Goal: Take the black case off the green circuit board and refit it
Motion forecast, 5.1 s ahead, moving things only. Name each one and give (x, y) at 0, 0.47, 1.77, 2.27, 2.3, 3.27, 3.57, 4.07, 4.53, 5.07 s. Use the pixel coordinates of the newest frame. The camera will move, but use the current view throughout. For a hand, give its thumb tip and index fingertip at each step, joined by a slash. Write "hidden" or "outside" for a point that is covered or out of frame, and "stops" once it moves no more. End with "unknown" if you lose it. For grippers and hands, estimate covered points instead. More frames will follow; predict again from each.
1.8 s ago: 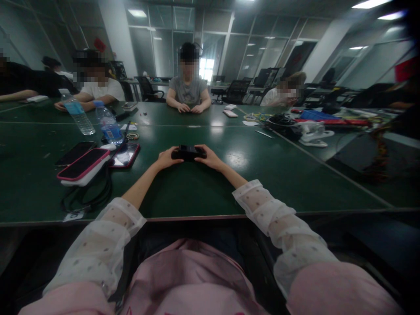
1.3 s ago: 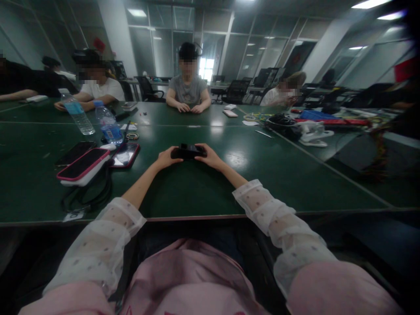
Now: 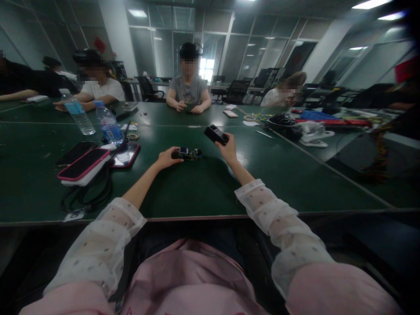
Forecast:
black plastic case: (216, 135) (226, 143) (220, 140) (195, 146) (195, 146) (190, 152) (190, 152) (190, 152) (190, 151) (207, 136)
right hand: (216, 142)/(223, 134) (223, 148)/(233, 141) (219, 145)/(227, 139) (199, 151)/(199, 139) (198, 151)/(199, 140) (196, 159)/(196, 148) (196, 159)/(197, 147) (196, 159)/(197, 147) (196, 157)/(198, 146) (207, 142)/(214, 134)

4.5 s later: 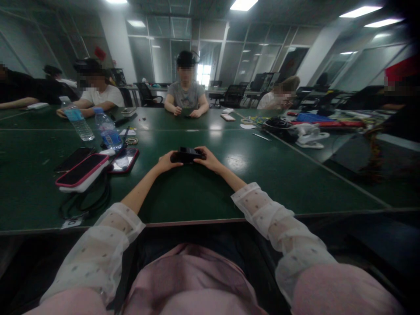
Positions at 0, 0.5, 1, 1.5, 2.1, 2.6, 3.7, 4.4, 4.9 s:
black plastic case: (188, 155) (204, 139) (220, 143) (217, 146) (217, 146) (217, 146) (191, 154) (188, 157) (188, 157)
right hand: (194, 161)/(195, 150) (205, 146)/(211, 138) (219, 148)/(227, 142) (217, 147)/(230, 144) (216, 148)/(228, 144) (218, 152)/(225, 146) (195, 159)/(195, 148) (194, 164)/(193, 152) (194, 164)/(193, 152)

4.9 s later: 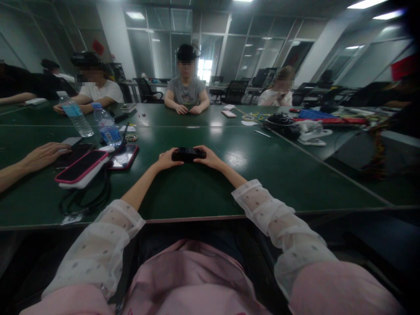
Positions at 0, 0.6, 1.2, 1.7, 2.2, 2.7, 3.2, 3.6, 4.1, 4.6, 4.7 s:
black plastic case: (188, 154) (189, 153) (192, 150) (199, 141) (213, 144) (214, 145) (214, 145) (214, 144) (213, 142) (194, 145) (193, 146)
right hand: (195, 161)/(194, 149) (195, 160)/(195, 148) (195, 157)/(196, 145) (201, 148)/(205, 138) (215, 143)/(224, 142) (227, 141)/(226, 143) (224, 140)/(226, 141) (211, 148)/(221, 142) (213, 146)/(220, 140) (197, 151)/(198, 139) (197, 153)/(197, 141)

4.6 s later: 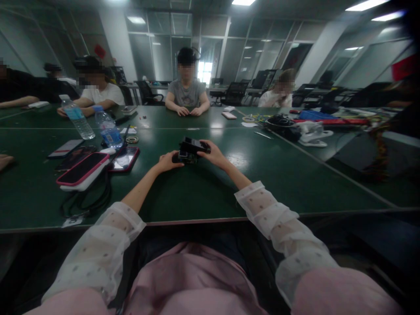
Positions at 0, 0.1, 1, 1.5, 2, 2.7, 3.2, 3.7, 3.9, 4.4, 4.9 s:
black plastic case: (194, 147) (193, 148) (188, 156) (189, 156) (189, 156) (189, 155) (189, 155) (190, 154) (192, 152) (196, 146) (219, 138)
right hand: (197, 153)/(199, 141) (197, 155)/(197, 143) (195, 164)/(194, 148) (195, 163)/(195, 149) (195, 162)/(195, 151) (195, 161)/(196, 150) (195, 161)/(196, 150) (195, 160)/(197, 148) (196, 158)/(197, 147) (199, 153)/(201, 143) (217, 144)/(226, 139)

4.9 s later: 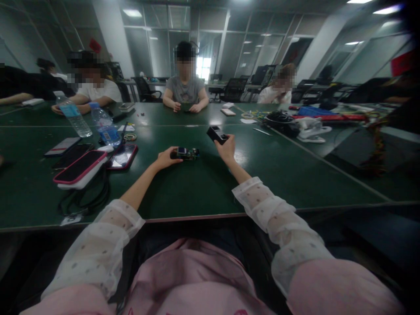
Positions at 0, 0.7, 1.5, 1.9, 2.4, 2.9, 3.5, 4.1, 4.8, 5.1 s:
black plastic case: (217, 135) (216, 142) (217, 142) (217, 142) (208, 136) (191, 149) (188, 152) stops
right hand: (216, 141)/(225, 136) (224, 138)/(230, 139) (216, 141)/(227, 139) (214, 147)/(224, 141) (210, 141)/(215, 134) (195, 154)/(195, 142) (194, 159)/(194, 143) stops

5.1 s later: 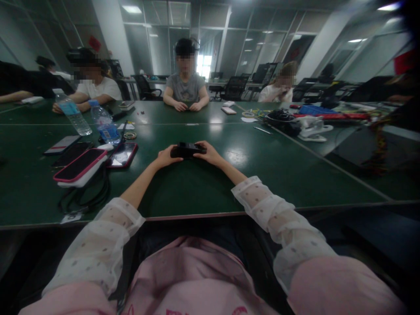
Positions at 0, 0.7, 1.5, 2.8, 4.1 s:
black plastic case: (189, 150) (201, 136) (218, 142) (207, 135) (188, 151)
right hand: (194, 156)/(195, 145) (202, 142)/(208, 135) (215, 146)/(226, 140) (208, 140)/(213, 133) (195, 156)/(193, 145)

